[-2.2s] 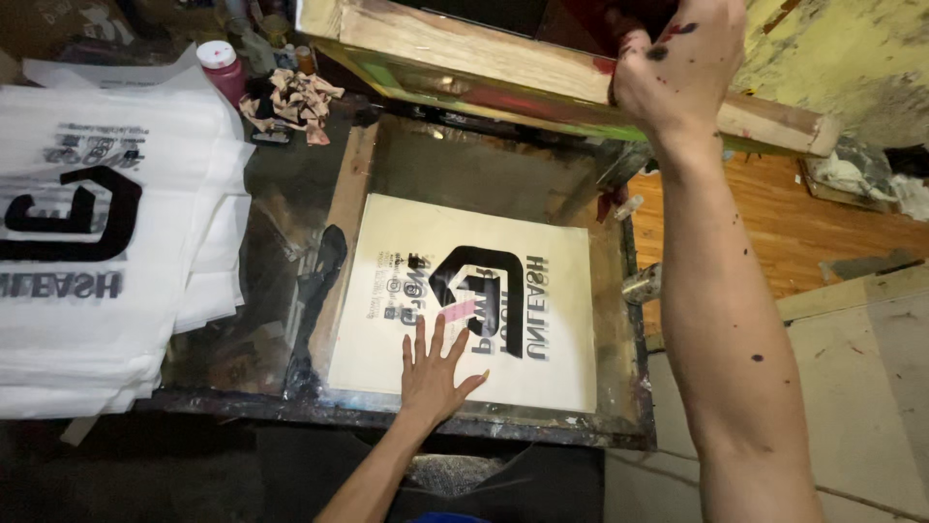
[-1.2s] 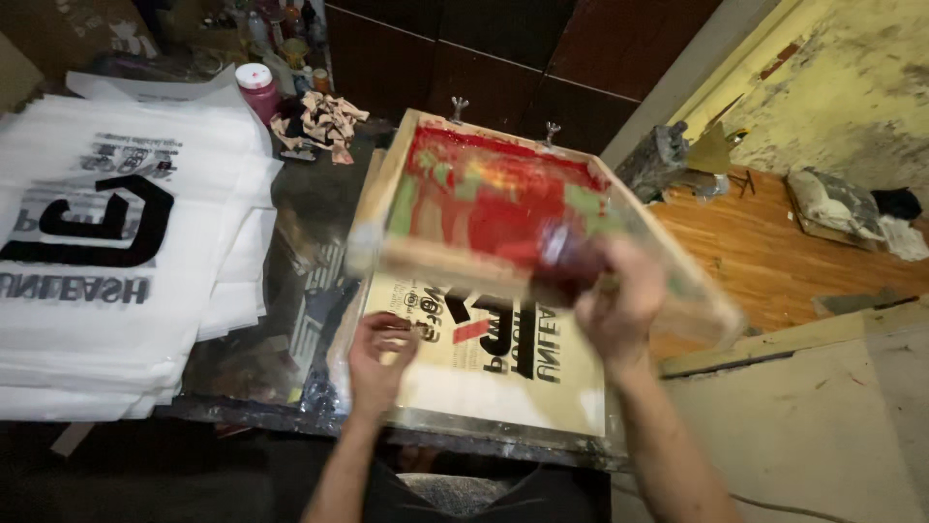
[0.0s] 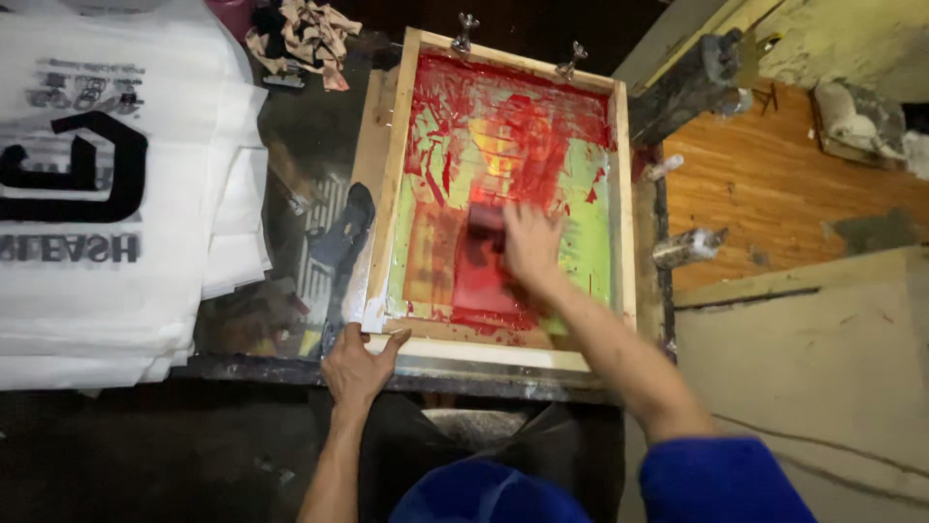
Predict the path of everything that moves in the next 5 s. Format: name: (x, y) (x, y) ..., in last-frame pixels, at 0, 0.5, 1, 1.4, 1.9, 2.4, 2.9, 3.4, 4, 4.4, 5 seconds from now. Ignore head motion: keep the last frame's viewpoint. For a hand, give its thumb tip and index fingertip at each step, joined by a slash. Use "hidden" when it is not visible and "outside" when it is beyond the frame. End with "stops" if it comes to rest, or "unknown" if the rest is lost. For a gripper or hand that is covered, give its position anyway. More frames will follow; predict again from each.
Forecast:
wooden screen printing frame: (505, 200) (526, 184) (567, 72) (572, 38) (579, 14) (576, 17) (651, 22) (681, 9) (664, 31) (660, 43) (644, 44)
red-stained squeegee: (493, 225) (567, 287) outside outside outside outside outside outside outside outside outside
translucent printed plastic bag: (556, 392) (556, 392) (459, 277) (149, 263) (150, 263) (150, 263) hidden hidden hidden hidden hidden
translucent printed plastic bag: (76, 174) (76, 174) (76, 174) (76, 174) (76, 174) (76, 174) (312, 256) (505, 260) (533, 261) (523, 267) (509, 267)
left hand: (407, 344)/(369, 345) (406, 288)/(375, 284) (365, 260)/(372, 233) (312, 168)/(297, 148) (545, 341)/(533, 343) (208, 281)/(138, 270) (485, 267)/(481, 254) (508, 340)/(483, 300) (527, 350)/(503, 318) (533, 358)/(504, 315) (522, 354)/(499, 322)
right hand: (516, 237)/(507, 213) (583, 308)/(588, 289) (715, 78)/outside (717, 41)/(715, 48) (689, 14)/(691, 24) outside (789, 9)/outside (771, 3)/outside (749, 27)/(777, 9) (756, 41)/outside (762, 49)/outside

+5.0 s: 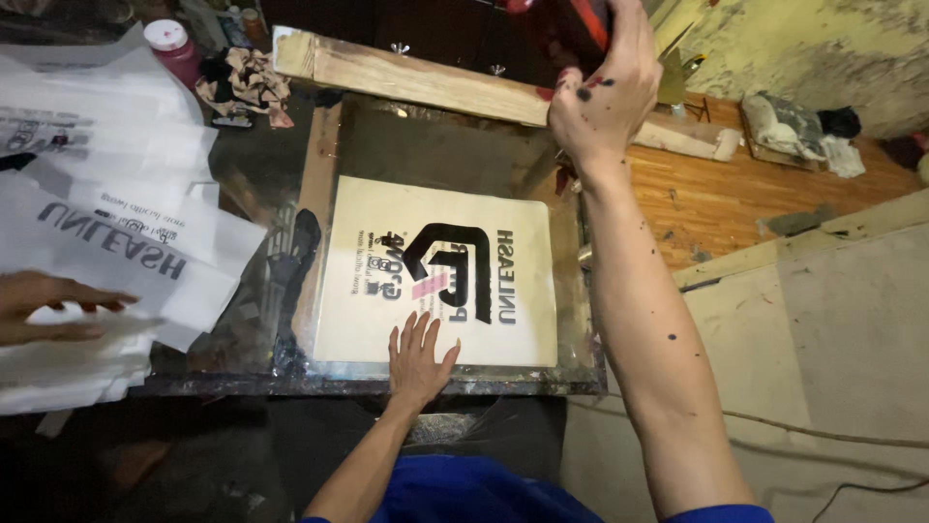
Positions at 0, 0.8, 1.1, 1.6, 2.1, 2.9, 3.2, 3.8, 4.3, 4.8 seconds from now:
wooden screen printing frame: (493, 90) (439, 211) (437, 210) (441, 202) (482, 116) (498, 75) (492, 63) (500, 60) (521, 54) (513, 57)
red-stained squeegee: (566, 32) (430, 242) (431, 263) (470, 300) (573, 67) outside outside outside outside (579, 1)
translucent printed plastic bag: (438, 273) hidden hidden hidden (442, 274) (163, 246) (163, 246) hidden hidden hidden
translucent printed plastic bag: (123, 247) (123, 247) (123, 247) (123, 247) (123, 247) (123, 247) (123, 247) (123, 247) (414, 266) (446, 265)
left hand: (460, 353)/(441, 326) (358, 347)/(323, 350) (361, 349)/(321, 353) (363, 331)/(325, 345) (364, 281)/(361, 261) (396, 356)/(409, 305) (422, 348)/(417, 327) (285, 332)/(276, 327) (415, 343)/(385, 304) (460, 345)/(431, 310)
right hand: (580, 91)/(602, 7) (447, 272)/(441, 234) (449, 294)/(441, 265) (488, 324)/(479, 289) (582, 118)/(594, 59) (597, 69)/outside (604, 50)/outside (606, 45)/outside (604, 32)/(629, 13) (599, 32)/(626, 15)

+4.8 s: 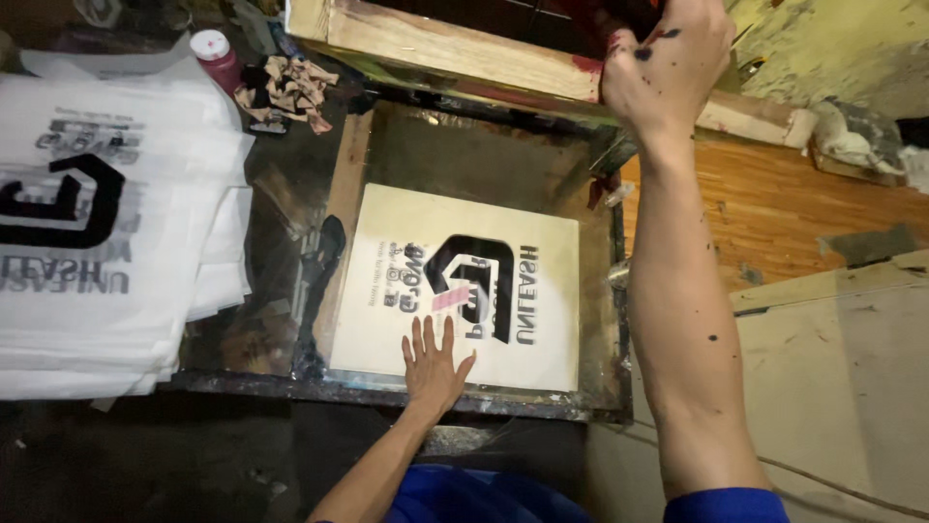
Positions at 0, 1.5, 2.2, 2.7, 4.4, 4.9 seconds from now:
wooden screen printing frame: (537, 76) (463, 222) (462, 221) (491, 146) hidden hidden
red-stained squeegee: (610, 17) (446, 316) (475, 323) (570, 113) hidden hidden
translucent printed plastic bag: (457, 288) hidden hidden (458, 291) (74, 158) (129, 151)
left hand: (476, 360)/(450, 323) (376, 356)/(338, 357) (372, 347)/(334, 356) (371, 294)/(367, 273) (199, 214)/(153, 191) (147, 292)/(78, 294)
right hand: (631, 49)/(660, 32) (457, 339)/(456, 310) (492, 348)/(487, 312) (584, 179)/(599, 111) unknown

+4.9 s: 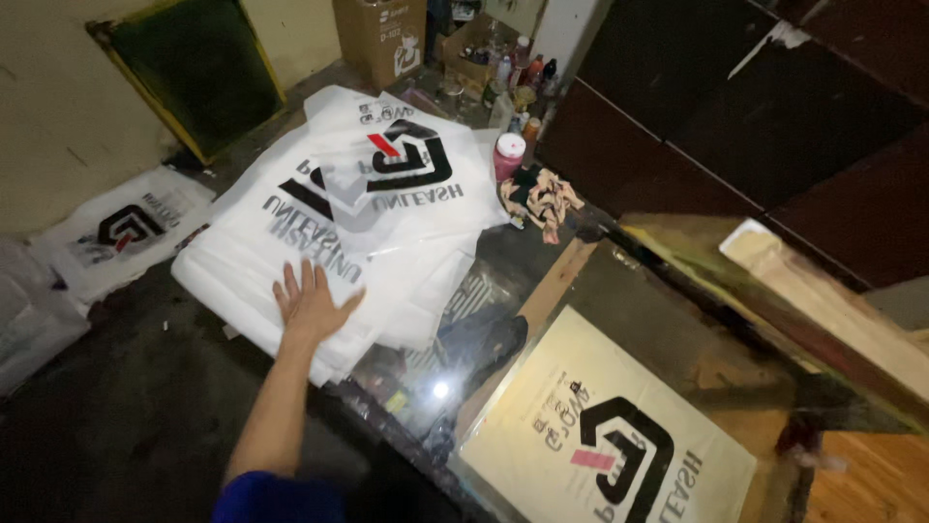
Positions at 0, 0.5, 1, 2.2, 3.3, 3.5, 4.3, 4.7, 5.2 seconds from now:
wooden screen printing frame: hidden (829, 357) (879, 372) (882, 359) (723, 408) (658, 407) (649, 389) (716, 415) (860, 424)
red-stained squeegee: hidden outside outside outside (751, 506) (690, 421) (613, 422) outside outside
translucent printed plastic bag: (319, 211) (344, 270) (368, 279) (628, 475) outside outside outside outside (612, 458)
left hand: (364, 305)/(318, 277) (412, 385)/(408, 385) (394, 356)/(393, 346) (595, 504)/(571, 422) (547, 439)/(530, 401) (510, 474)/(476, 449) (507, 473)/(473, 448) (554, 415)/(526, 408) (511, 379)/(531, 358)

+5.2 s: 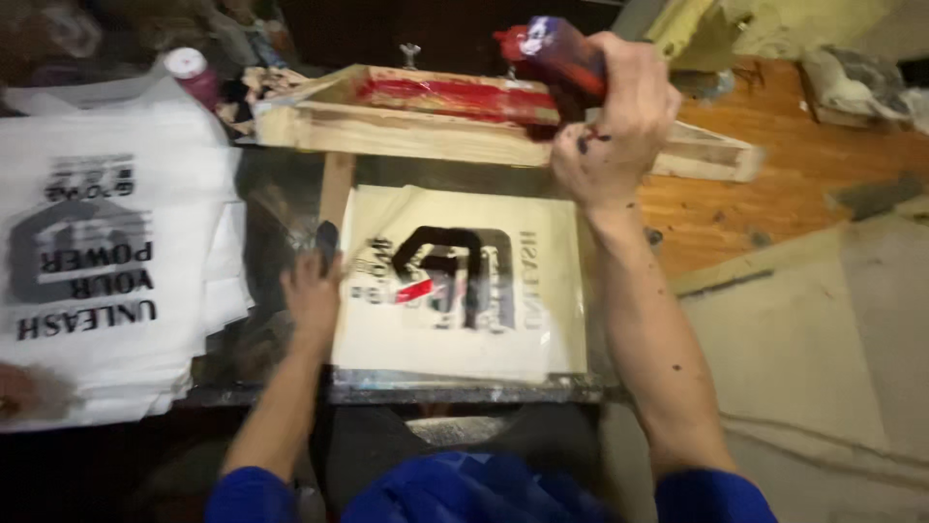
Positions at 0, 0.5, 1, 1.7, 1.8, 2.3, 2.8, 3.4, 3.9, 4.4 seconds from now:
wooden screen printing frame: (486, 123) (488, 103) (482, 72) (484, 67) (488, 64) (490, 56) (502, 54) (497, 69) (491, 63) (490, 55)
red-stained squeegee: (559, 61) (577, 11) outside outside outside outside outside outside outside outside
translucent printed plastic bag: (443, 283) (217, 292) (183, 426) hidden hidden hidden hidden hidden hidden hidden
translucent printed plastic bag: (87, 254) (87, 254) (87, 254) (126, 254) (53, 251) (155, 359) (213, 354) (437, 287) (455, 284) (456, 283)
left hand: (339, 283)/(344, 253) (364, 334)/(347, 296) (366, 300)/(360, 283) (128, 262)/(146, 292) (14, 269)/(57, 295) (245, 413)/(272, 398) (356, 364)/(331, 332) (497, 334)/(473, 297) (505, 348)/(478, 307) (504, 348)/(477, 308)
right hand: (578, 144)/(592, 60) (588, 93)/(610, 8) (614, 38)/outside (599, 54)/outside (611, 46)/outside outside (609, 23)/outside (598, 52)/outside (602, 42)/(624, 19) (605, 42)/(621, 4)

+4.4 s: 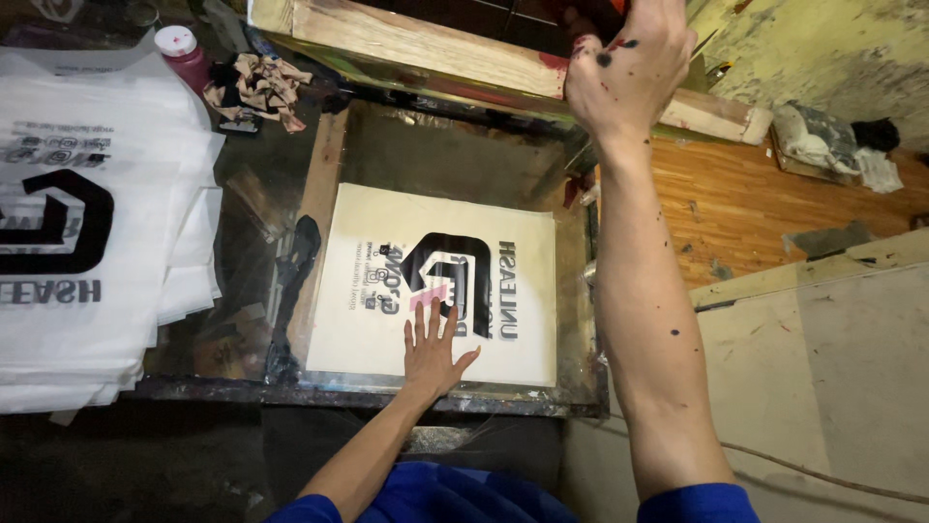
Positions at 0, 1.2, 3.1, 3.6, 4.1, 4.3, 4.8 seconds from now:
wooden screen printing frame: (493, 65) (429, 214) (486, 82) (455, 74) (174, 157) (208, 123) (485, 113)
red-stained squeegee: (595, 15) (432, 266) (538, 118) (511, 71) (228, 27) outside (573, 42)
translucent printed plastic bag: (438, 286) hidden (493, 185) (367, 276) (309, 317) (330, 292) (247, 296)
left hand: (480, 357)/(455, 315) (353, 357)/(310, 357) unknown
right hand: (604, 65)/(622, 31) (453, 298)/(443, 268) (543, 133)/(562, 114) (538, 120)/(543, 50) (314, 107)/(263, 11) (346, 75)/outside (584, 116)/(603, 46)

